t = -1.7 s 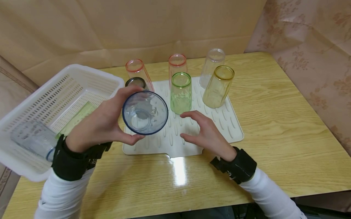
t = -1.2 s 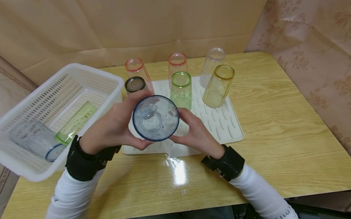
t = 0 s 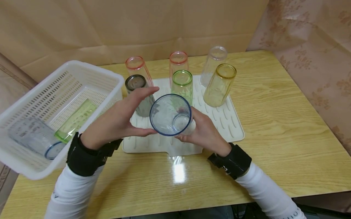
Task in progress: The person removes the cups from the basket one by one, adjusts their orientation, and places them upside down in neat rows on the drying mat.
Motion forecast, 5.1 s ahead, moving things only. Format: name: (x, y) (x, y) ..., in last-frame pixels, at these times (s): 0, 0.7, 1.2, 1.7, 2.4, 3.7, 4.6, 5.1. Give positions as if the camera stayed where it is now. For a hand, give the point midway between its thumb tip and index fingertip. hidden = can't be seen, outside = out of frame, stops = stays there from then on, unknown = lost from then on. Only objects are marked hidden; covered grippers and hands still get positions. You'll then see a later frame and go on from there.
clear blue-tinted glass: (174, 118) (168, 121) (167, 123) (166, 119) (169, 118) (194, 119) (215, 115) (226, 111)
left hand: (155, 112) (170, 121) (168, 123) (161, 118) (157, 117) (140, 125) (132, 130) (132, 131)
right hand: (177, 123) (180, 126) (179, 126) (186, 123) (189, 122) (208, 117) (223, 113) (233, 108)

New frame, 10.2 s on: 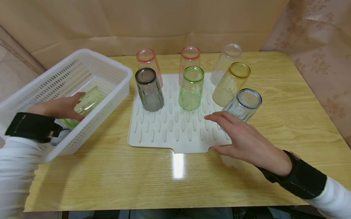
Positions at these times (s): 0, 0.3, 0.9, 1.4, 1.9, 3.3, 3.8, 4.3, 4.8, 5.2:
green-tinted glass: (86, 106) (86, 105) (86, 99) (82, 91) (89, 94) (143, 124) (150, 126) (155, 128) (159, 131) (164, 133)
left hand: (89, 107) (91, 106) (86, 100) (77, 93) (83, 96) (135, 121) (143, 123) (150, 126) (154, 129) (160, 131)
right hand: (209, 134) (209, 134) (210, 133) (211, 132) (211, 136) (197, 135) (187, 131) (176, 131) (171, 133) (171, 135)

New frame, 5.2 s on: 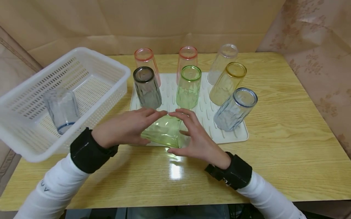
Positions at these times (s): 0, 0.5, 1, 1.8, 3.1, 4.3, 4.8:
green-tinted glass: (162, 130) (166, 130) (170, 130) (174, 131) (171, 124) (191, 115) (193, 113)
left hand: (158, 129) (164, 129) (159, 124) (159, 127) (167, 124) (158, 116) (153, 120)
right hand: (169, 133) (175, 134) (185, 135) (189, 137) (171, 125) (190, 114) (193, 111)

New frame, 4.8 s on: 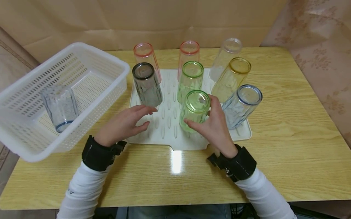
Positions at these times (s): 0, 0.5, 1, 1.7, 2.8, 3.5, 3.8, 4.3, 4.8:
clear blue-tinted glass: (60, 108) (60, 108) (60, 108) (60, 108) (60, 108) (60, 111) (64, 111) (68, 107) (65, 105)
left hand: (153, 118) (152, 119) (146, 117) (112, 113) (68, 109) (63, 110) (68, 110) (72, 109) (68, 107)
right hand: (195, 109) (194, 109) (193, 107) (193, 108) (185, 107) (158, 130) (160, 134) (164, 136) (169, 138)

